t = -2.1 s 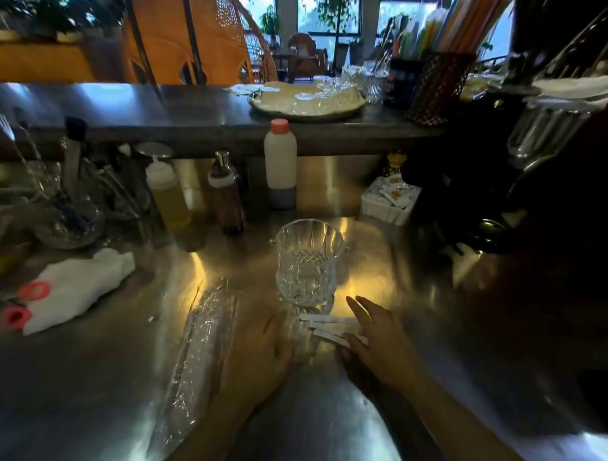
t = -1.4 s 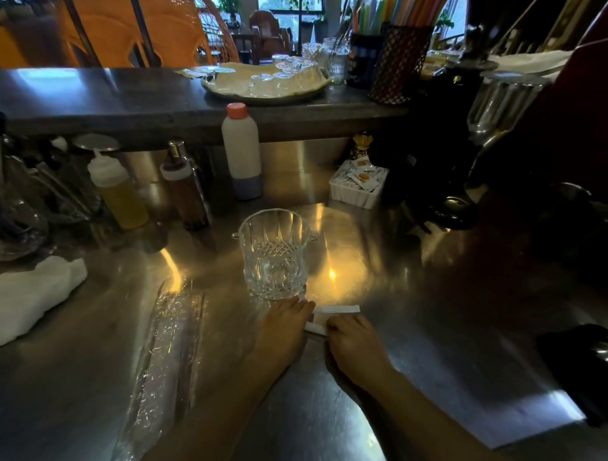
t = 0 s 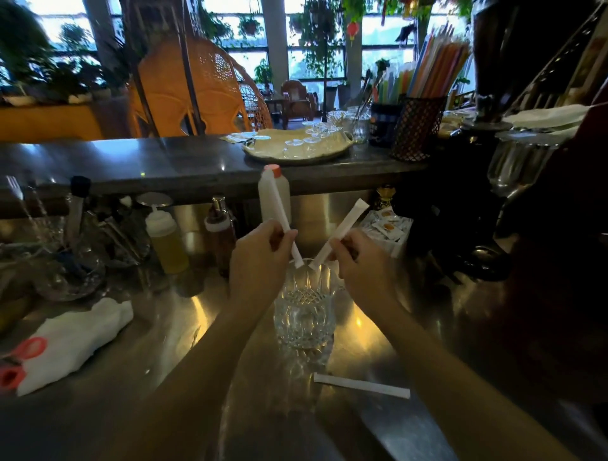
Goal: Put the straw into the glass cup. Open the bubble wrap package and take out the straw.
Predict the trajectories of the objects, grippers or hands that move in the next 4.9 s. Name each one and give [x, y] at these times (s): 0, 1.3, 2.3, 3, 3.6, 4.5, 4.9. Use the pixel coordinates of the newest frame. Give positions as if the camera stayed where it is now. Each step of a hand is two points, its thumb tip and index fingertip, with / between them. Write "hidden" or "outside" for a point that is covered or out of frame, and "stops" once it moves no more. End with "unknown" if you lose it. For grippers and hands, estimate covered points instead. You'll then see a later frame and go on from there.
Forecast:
white paper-wrapped straw: [283, 219] [294, 285] stops
white paper-wrapped straw: [339, 233] [314, 306] hidden hidden hidden hidden hidden
white paper-wrapped straw: [361, 385] [361, 385] [337, 375] [298, 275] hidden hidden hidden
bundle of white wrapped straws: [191, 426] [191, 426] [191, 426] [191, 426] [191, 426] [198, 403] [168, 427]
left hand: [293, 231]/[290, 238] [296, 306]/[290, 291] [286, 405]/[271, 384] [288, 399]/[273, 369] [282, 396]/[276, 383] [203, 410]/[188, 382] [149, 421]/[131, 396]
right hand: [332, 240]/[331, 247] [322, 291]/[322, 293] [346, 381]/[358, 376] [314, 264]/[316, 267] [275, 304]/[277, 307] [217, 421]/[212, 408] [232, 422]/[228, 412]

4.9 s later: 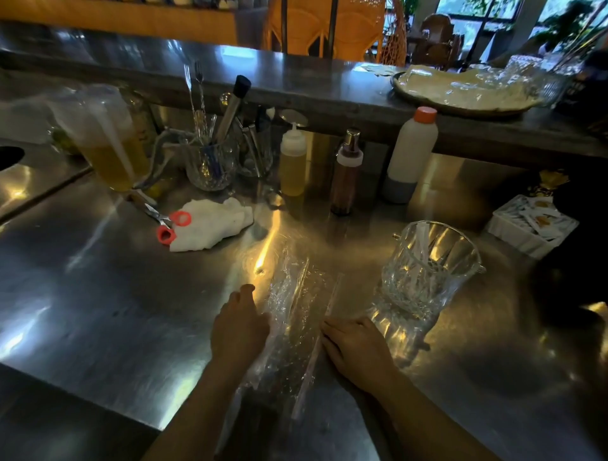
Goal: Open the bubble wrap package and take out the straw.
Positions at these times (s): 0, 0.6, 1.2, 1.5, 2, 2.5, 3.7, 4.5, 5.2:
clear plastic bag: [290, 328] [295, 323] [306, 349] [312, 309] [294, 350] [293, 356] [293, 354] [304, 342] [306, 281]
bundle of white wrapped straws: [275, 323] [285, 318] [289, 348] [296, 306] [255, 341] [244, 345] [203, 341] [210, 348] [243, 344]
left hand: [263, 312]/[252, 286] [286, 334]/[276, 296] [271, 353]/[265, 316] [328, 351]/[334, 330] [265, 349]/[276, 325] [236, 325]/[237, 313] [275, 347]/[268, 309] [296, 322]/[297, 314] [291, 195]/[283, 193]
right hand: [326, 344]/[323, 334] [298, 348]/[298, 326] [351, 341]/[360, 356] [324, 346]/[313, 330] [318, 355]/[319, 318] [336, 338]/[337, 334] [343, 338]/[361, 318] [347, 311]/[354, 319] [391, 220]/[380, 211]

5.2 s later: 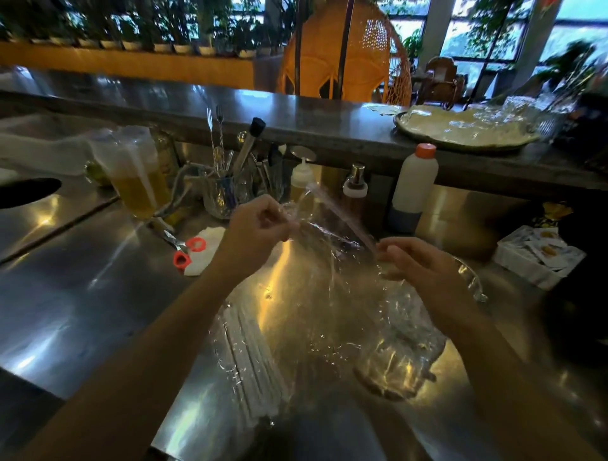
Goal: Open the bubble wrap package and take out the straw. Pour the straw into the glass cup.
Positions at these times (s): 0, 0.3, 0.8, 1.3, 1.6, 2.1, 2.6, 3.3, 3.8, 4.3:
clear plastic bag: [309, 304] [308, 301] [319, 327] [291, 271] [295, 275] [275, 283] [260, 248] [310, 331] [334, 326] [349, 305]
bundle of white wrapped straws: [249, 363] [275, 362] [284, 387] [304, 356] [315, 351] [322, 343] [341, 330] [404, 357] [413, 355] [413, 352]
left hand: [297, 225]/[290, 223] [284, 220]/[275, 222] [399, 264]/[424, 189] [358, 158]/[359, 161] [350, 170]/[369, 130] [365, 248]/[368, 253] [321, 199]/[323, 200] [304, 288]/[310, 271] [309, 263]/[317, 270] [303, 248]/[307, 257]
right hand: [387, 248]/[377, 240] [372, 274]/[405, 234] [370, 261]/[368, 259] [354, 299]/[355, 296] [355, 291]/[352, 294] [353, 285]/[350, 291] [396, 305]/[395, 308] [456, 276]/[456, 279] [476, 285]/[469, 288] [474, 270]/[468, 271]

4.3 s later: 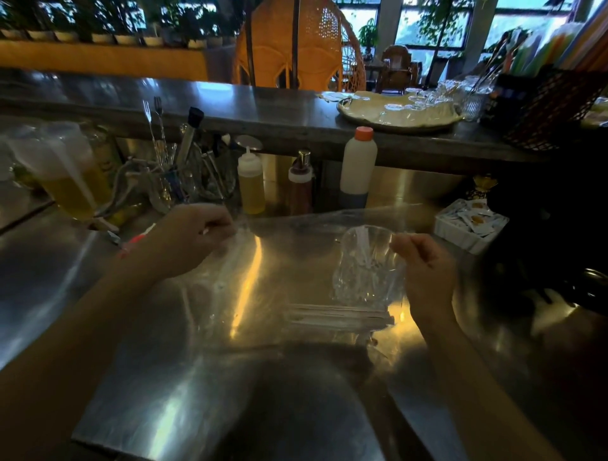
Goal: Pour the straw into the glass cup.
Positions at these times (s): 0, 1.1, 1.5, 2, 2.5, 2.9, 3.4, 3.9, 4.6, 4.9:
clear plastic bag: [280, 280] [302, 268] [329, 231] [435, 204] [554, 194] [556, 169] [491, 163] [479, 159] [460, 167] [455, 154]
bundle of white wrapped straws: [339, 317] [337, 314] [353, 291] [430, 283] [522, 289] [548, 283] [499, 256] [441, 255] [415, 254] [405, 252]
left hand: [233, 230]/[235, 237] [374, 205]/[367, 209] [403, 154]/[394, 161] [534, 101]/[516, 108] outside [604, 54]/[575, 72] [476, 71]/[470, 83] [451, 82]/[448, 92] [404, 132]/[400, 116] [370, 130]/[373, 130]
right hand: [394, 237]/[388, 238] [404, 286]/[407, 281] [424, 302]/[421, 299] [529, 309]/[526, 302] outside outside outside outside [561, 229]/[551, 228] [558, 208]/[545, 213]

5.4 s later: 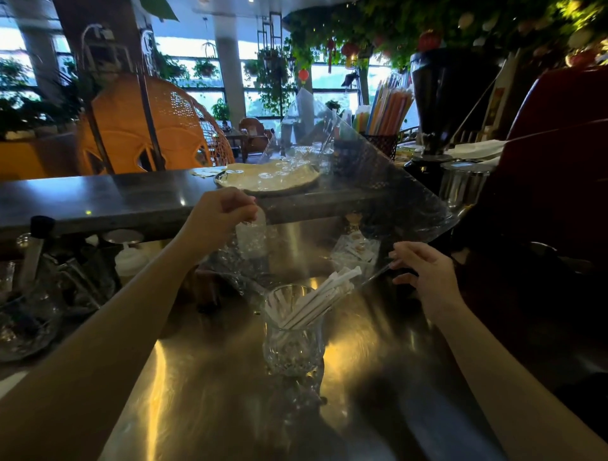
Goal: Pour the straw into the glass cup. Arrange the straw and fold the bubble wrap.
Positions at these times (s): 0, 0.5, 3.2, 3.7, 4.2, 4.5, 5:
clear plastic bag: [323, 209] [329, 212] hidden hidden [263, 433] [273, 432] [279, 434]
bundle of white wrapped straws: [318, 300] [313, 300] [304, 299] [304, 299] [294, 312] [290, 315] [293, 317]
left hand: [255, 208]/[258, 205] [255, 227]/[258, 222] unknown

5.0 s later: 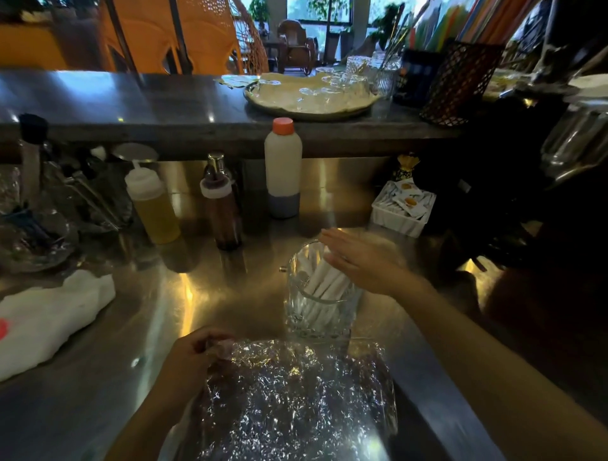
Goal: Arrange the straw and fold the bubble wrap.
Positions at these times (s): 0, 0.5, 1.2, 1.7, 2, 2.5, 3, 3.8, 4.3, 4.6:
clear plastic bag: [295, 401] [295, 406] [295, 446] outside outside [331, 437] [298, 437] [294, 361] [301, 351] [295, 355]
left hand: [226, 349]/[235, 339] [219, 355]/[230, 343] [209, 378]/[221, 371] unknown
right hand: [324, 252]/[318, 232] [317, 255]/[318, 223] [388, 361]/[366, 319] [383, 355]/[373, 366] [385, 382]/[388, 391] [399, 365]/[400, 370] [411, 315]/[398, 311] [370, 346]/[358, 331] [368, 347]/[358, 336] [367, 351]/[359, 353]

